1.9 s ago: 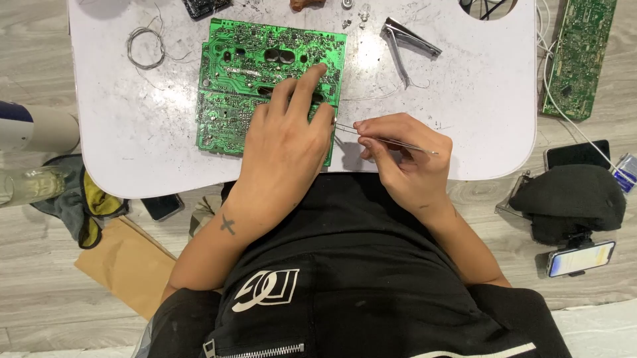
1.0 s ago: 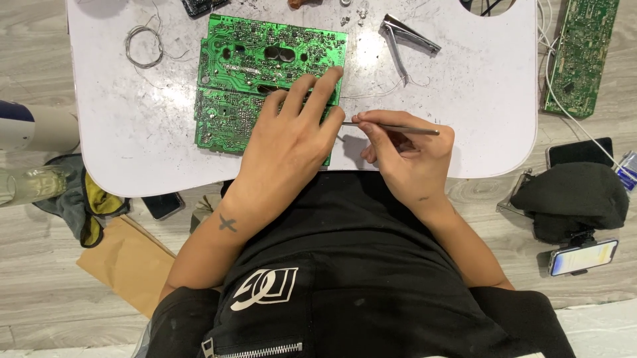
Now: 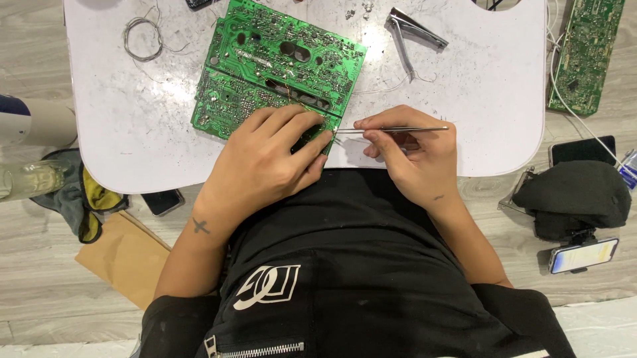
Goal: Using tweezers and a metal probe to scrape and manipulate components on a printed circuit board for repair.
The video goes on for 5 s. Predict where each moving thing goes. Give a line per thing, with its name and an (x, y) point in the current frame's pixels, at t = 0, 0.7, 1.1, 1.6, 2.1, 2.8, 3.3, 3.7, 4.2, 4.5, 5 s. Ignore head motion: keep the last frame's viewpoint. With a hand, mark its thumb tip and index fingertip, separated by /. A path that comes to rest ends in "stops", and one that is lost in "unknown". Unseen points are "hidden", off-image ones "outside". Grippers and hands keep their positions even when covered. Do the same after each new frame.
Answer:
metal tweezers: (392, 129) (365, 186) (361, 188) (360, 186) (365, 184) (363, 185) (360, 184) (364, 183) (370, 179) stops
left hand: (321, 148)/(324, 130) (318, 175)/(318, 144) (320, 174)/(320, 143) stops
right hand: (369, 135)/(367, 127) (349, 180)/(348, 176) (347, 188)/(342, 180) (349, 184)/(341, 177) (354, 184)/(346, 179) (351, 180)/(344, 176) (350, 181)/(343, 176) (351, 180)/(345, 178) (354, 173)/(349, 173) stops

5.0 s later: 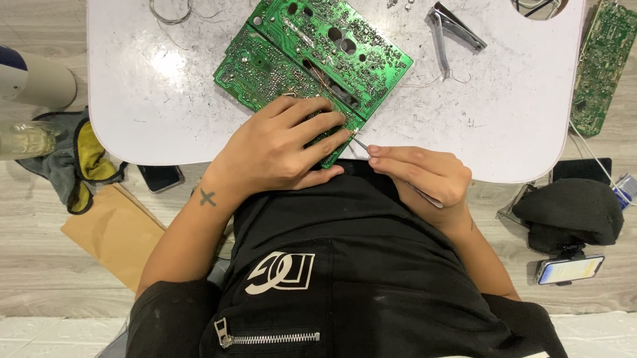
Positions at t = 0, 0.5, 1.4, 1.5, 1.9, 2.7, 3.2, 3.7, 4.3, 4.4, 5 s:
metal tweezers: (397, 172) (401, 168) (401, 168) (401, 168) (401, 167) (401, 164) (400, 165) (397, 166) (386, 175) (380, 178) (369, 178)
left hand: (343, 160)/(346, 129) (342, 160)/(345, 129) (342, 161)/(344, 128) (342, 161)/(344, 128) (341, 162)/(343, 129) (346, 157)/(340, 126) (334, 130)/(335, 122) (347, 143)/(338, 122) (348, 144)/(340, 130) (350, 143)/(339, 128) (350, 145)/(340, 122)
right hand: (376, 165)/(373, 164) (383, 165)/(377, 161) (382, 163)/(377, 161) (380, 162)/(377, 159) (380, 163)/(375, 156) (378, 159)/(375, 154) (378, 158)/(375, 155) (377, 156)/(372, 154) (370, 162)/(367, 157) (365, 164)/(361, 158) (359, 162)/(352, 152)

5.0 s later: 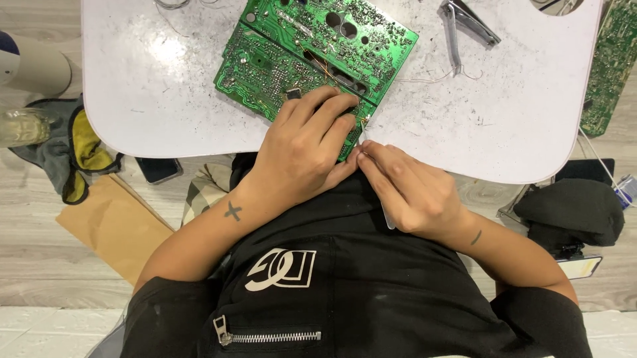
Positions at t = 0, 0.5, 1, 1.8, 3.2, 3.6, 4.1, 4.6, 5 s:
metal tweezers: (377, 176) (379, 172) (382, 171) (395, 168) (408, 167) stops
left hand: (359, 142)/(350, 118) (356, 141)/(350, 116) (354, 139)/(352, 119) (357, 140)/(357, 115) (340, 151)/(342, 132) (339, 152)/(343, 130) (338, 152)/(342, 133) (340, 151)/(342, 132) (349, 154)/(340, 133)
right hand: (367, 160)/(362, 149) (371, 162)/(365, 149) (371, 160)/(366, 152) (378, 155)/(377, 149) (384, 168)/(383, 163) (384, 163)/(381, 158) (384, 165)/(381, 160) (384, 160)/(382, 155) (387, 160)/(383, 156)

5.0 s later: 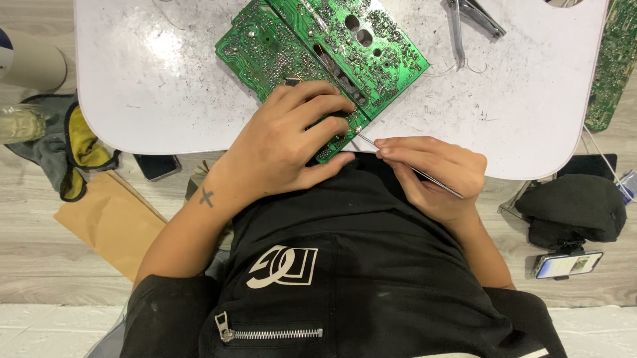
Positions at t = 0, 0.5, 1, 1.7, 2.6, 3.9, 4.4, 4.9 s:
square green circuit board: (321, 57) (322, 57) (328, 60) (330, 62) (330, 56) (337, 62) stops
metal tweezers: (409, 166) (407, 167) (410, 170) (404, 175) (414, 173) (420, 157) (416, 141) (416, 140)
left hand: (350, 151)/(341, 129) (336, 129)/(340, 122) (342, 125)/(341, 114) (354, 134)/(346, 119) (358, 138)/(353, 128) (347, 150)/(343, 138) stops
right hand: (388, 157)/(384, 153) (387, 158)/(383, 157) (389, 161)/(385, 159) (386, 163)/(382, 159) (391, 166)/(391, 159) (390, 164)/(395, 153) (384, 151)/(390, 142) (385, 148)/(391, 140)

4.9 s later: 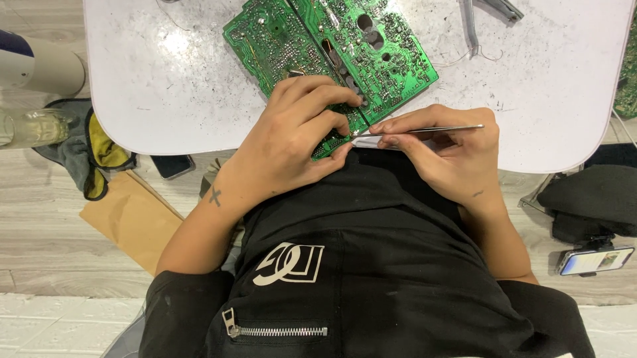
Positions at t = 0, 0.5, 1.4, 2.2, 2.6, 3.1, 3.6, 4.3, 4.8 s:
square green circuit board: (329, 54) (331, 52) (329, 53) (332, 65) (332, 69) (333, 68) (333, 69) (335, 68) (338, 66)
metal tweezers: (418, 130) (420, 130) (418, 132) (404, 163) (388, 161) (379, 182) (385, 175) (383, 156) (366, 118)
left hand: (344, 143)/(339, 134) (347, 142)/(340, 133) (345, 144)/(339, 129) (306, 168)/(312, 157) (304, 171)/(314, 159) (307, 169)/(316, 160) (310, 166)/(312, 158) stops
right hand: (387, 140)/(392, 131) (388, 140)/(392, 128) (386, 142)/(391, 130) (375, 169)/(375, 162) (362, 167)/(360, 162) (355, 176)/(350, 178) (354, 175)/(349, 165) (360, 168)/(349, 159) (355, 142)/(343, 140)

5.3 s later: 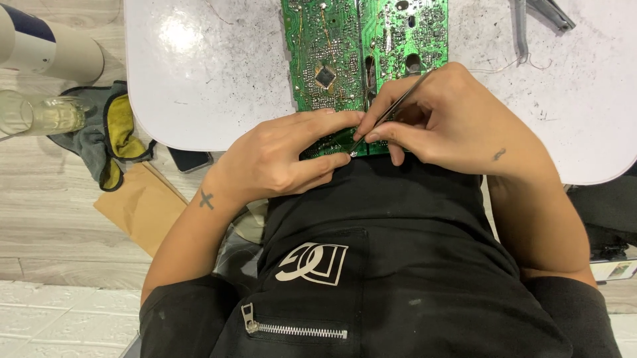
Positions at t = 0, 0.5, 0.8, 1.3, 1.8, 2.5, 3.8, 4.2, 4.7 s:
metal tweezers: (392, 109) (380, 102) (370, 92) (358, 88) (360, 93) (352, 91) (358, 87) stops
right hand: (376, 138)/(384, 147) (372, 133)/(364, 138) (367, 131)/(370, 131) (370, 128)/(363, 124) (365, 132)/(366, 126) (366, 129)/(367, 120) (375, 128)/(365, 116) (375, 129)/(363, 115) (370, 131)/(360, 116)

